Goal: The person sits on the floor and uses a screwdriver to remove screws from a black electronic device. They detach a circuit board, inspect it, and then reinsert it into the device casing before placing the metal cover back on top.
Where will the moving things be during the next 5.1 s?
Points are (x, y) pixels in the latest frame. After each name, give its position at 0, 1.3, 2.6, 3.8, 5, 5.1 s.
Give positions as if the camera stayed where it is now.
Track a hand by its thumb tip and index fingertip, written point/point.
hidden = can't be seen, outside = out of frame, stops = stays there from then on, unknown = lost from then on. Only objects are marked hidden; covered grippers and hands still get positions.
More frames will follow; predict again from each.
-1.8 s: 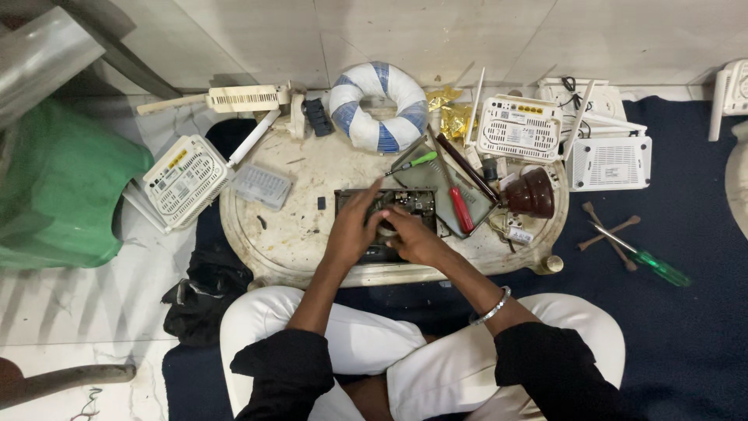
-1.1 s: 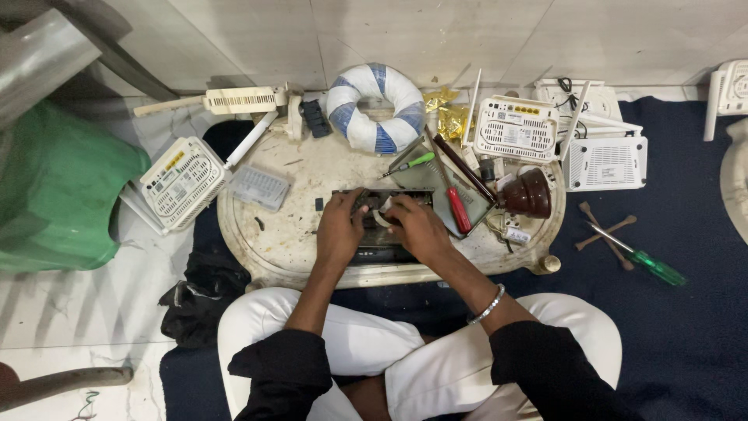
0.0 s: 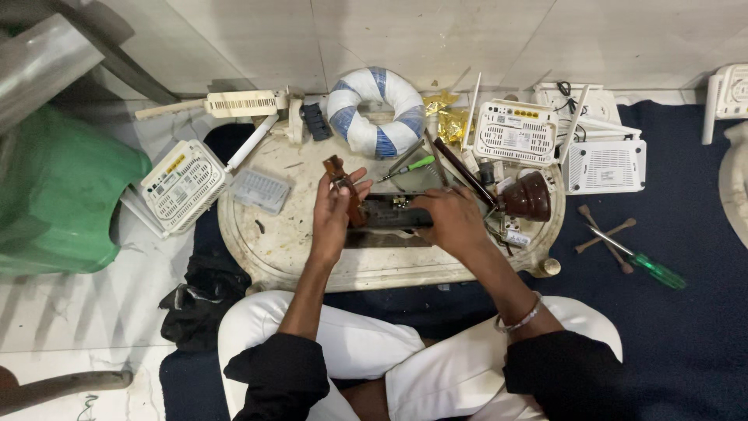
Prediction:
narrow green and brown circuit board: (346, 192) (365, 191) (366, 187) (375, 174) (364, 187) (362, 186)
long black plastic front panel: (392, 215) (378, 190) (368, 197) stops
left hand: (344, 186)/(341, 162) (357, 194)/(361, 193) (352, 195)/(354, 174) (359, 198)/(350, 173) stops
right hand: (417, 236)/(410, 207) (390, 211)/(407, 189) (413, 203)/(399, 193) (398, 209)/(399, 189) (392, 216)/(389, 203) (392, 217)/(388, 204)

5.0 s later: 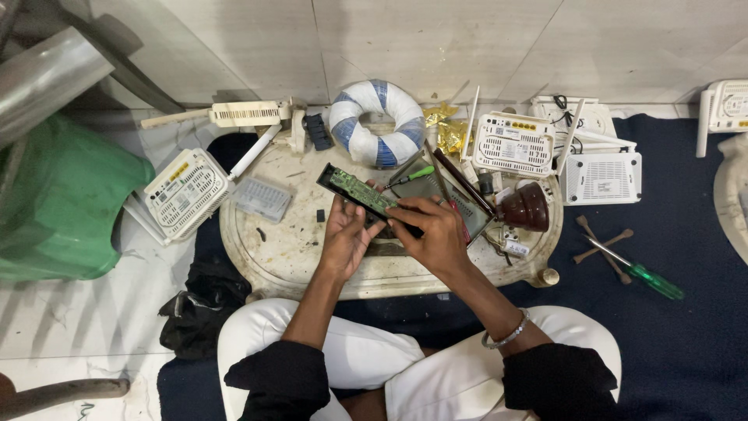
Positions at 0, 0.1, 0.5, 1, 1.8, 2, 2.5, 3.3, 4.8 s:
narrow green and brown circuit board: (365, 194) (362, 194) (362, 192) (361, 191) (369, 191) (369, 190) (369, 190) (367, 188) (386, 213)
long black plastic front panel: (369, 203) (369, 203) (372, 202) (372, 202) (376, 208) (376, 208) (377, 208) (373, 205) (376, 229)
left hand: (364, 209)/(352, 177) (363, 209)/(352, 178) (368, 212)/(358, 179) (366, 210)/(354, 179) (367, 208)/(359, 185) (368, 208)/(358, 184) (368, 208)/(359, 186) (364, 208)/(356, 182) (368, 206)/(391, 198)
right hand: (392, 223)/(389, 210) (392, 224)/(388, 211) (390, 225)/(383, 211) (390, 227)/(380, 211) (400, 212)/(393, 201) (401, 209)/(393, 199) (401, 209)/(393, 199) (401, 208)/(393, 199) (413, 202)/(407, 191)

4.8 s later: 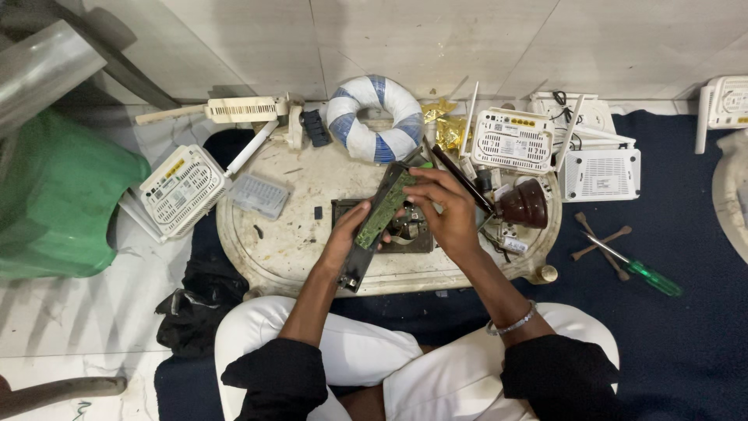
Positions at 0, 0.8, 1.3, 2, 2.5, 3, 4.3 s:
narrow green and brown circuit board: (385, 210) (386, 209) (383, 206) (383, 206) (371, 198) (359, 181) (360, 193)
long black plastic front panel: (374, 227) (380, 226) (380, 223) (379, 223) (372, 216) (371, 211) (368, 210)
left hand: (366, 203)/(389, 195) (376, 206)/(387, 192) (369, 202)/(382, 187) (370, 202)/(379, 185) (355, 200)/(363, 183) (353, 199)/(359, 186) (353, 202)/(360, 188)
right hand: (412, 199)/(406, 188) (385, 219)/(397, 183) (374, 241)/(390, 182) (374, 258)/(388, 175) (372, 242)/(371, 215) (393, 212)/(388, 187) (384, 239)/(374, 210)

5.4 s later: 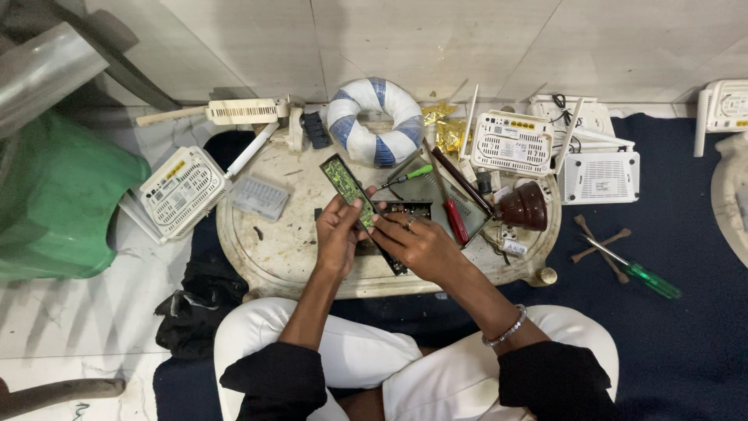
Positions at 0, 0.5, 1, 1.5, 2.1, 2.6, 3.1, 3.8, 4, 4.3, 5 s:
narrow green and brown circuit board: (353, 195) (353, 197) (350, 196) (351, 197) (350, 194) (354, 197) (310, 178) (295, 175) (296, 176) (300, 178) (367, 203)
long black plastic front panel: (365, 215) (364, 215) (362, 214) (363, 214) (363, 213) (365, 214) (323, 199) (309, 194) (310, 196) (312, 199) (374, 223)
left hand: (357, 201)/(364, 190) (362, 200)/(362, 189) (355, 198)/(361, 188) (355, 197)/(362, 188) (356, 196)/(363, 189) (362, 200)/(366, 191) (321, 188)/(312, 175) (302, 178)/(299, 171) (303, 180)/(301, 171) (305, 182)/(304, 171) (371, 208)/(364, 202)
right hand: (388, 240)/(373, 231) (383, 241)/(381, 237) (382, 239)/(378, 231) (382, 238)/(373, 228) (383, 237)/(376, 227) (386, 237)/(378, 227) (388, 215)/(391, 212) (325, 243)/(322, 235) (320, 244)/(321, 235) (322, 229)/(328, 219) (387, 221)/(385, 212)

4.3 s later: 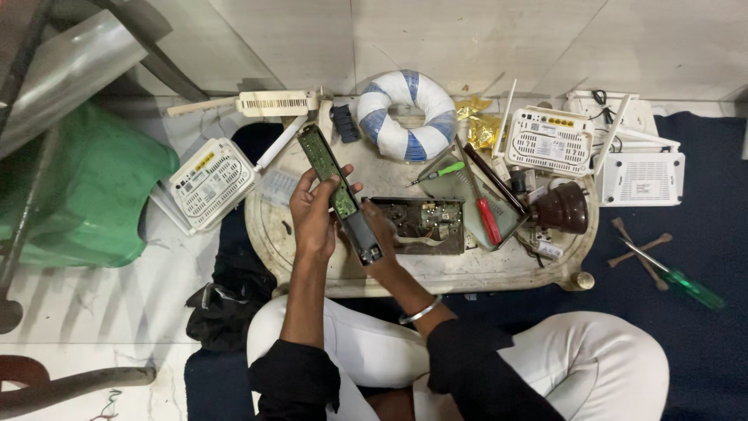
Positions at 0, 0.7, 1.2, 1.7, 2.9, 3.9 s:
narrow green and brown circuit board: (328, 173) (395, 200) (392, 202) (392, 203) (392, 203) (406, 211)
long black plastic front panel: (340, 195) (402, 221) (400, 223) (400, 223) (401, 222) (408, 227)
left hand: (334, 178)/(333, 167) (399, 205)/(392, 199) (399, 207)/(387, 202) (399, 207)/(387, 201) (399, 207)/(386, 203) (411, 218)/(404, 207)
right hand: (347, 225)/(353, 214) (416, 219)/(414, 210) (410, 224)/(407, 213) (411, 223)/(410, 213) (410, 219)/(411, 214) (415, 229)/(416, 214)

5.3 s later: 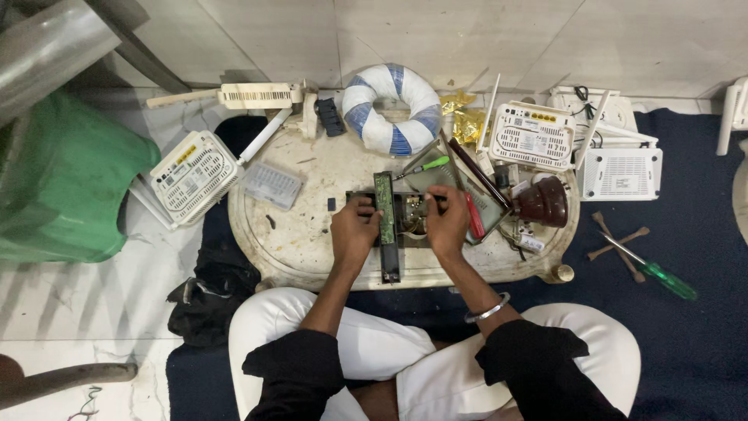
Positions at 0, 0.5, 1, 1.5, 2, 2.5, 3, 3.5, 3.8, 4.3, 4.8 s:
small light-green screwdriver: (427, 166) (426, 171) (429, 176) (439, 239) (434, 239) (430, 237) (428, 228) (422, 225) (422, 231) (426, 231) (424, 238)
left hand: (381, 213)/(370, 201) (382, 207)/(370, 203) (379, 199)/(358, 187) (394, 212)/(375, 202) (397, 216)/(379, 205) (395, 216)/(379, 205) (395, 215)/(381, 205) (393, 211)/(388, 202) stops
right hand: (428, 197)/(432, 190) (436, 179)/(429, 165) (456, 193)/(455, 167) (446, 248)/(451, 238) (440, 244)/(442, 237) (438, 241)/(438, 233) (437, 236)/(435, 223) (440, 235)/(427, 226) (426, 234)/(434, 232) (432, 236)/(438, 231) (419, 242)/(436, 238)

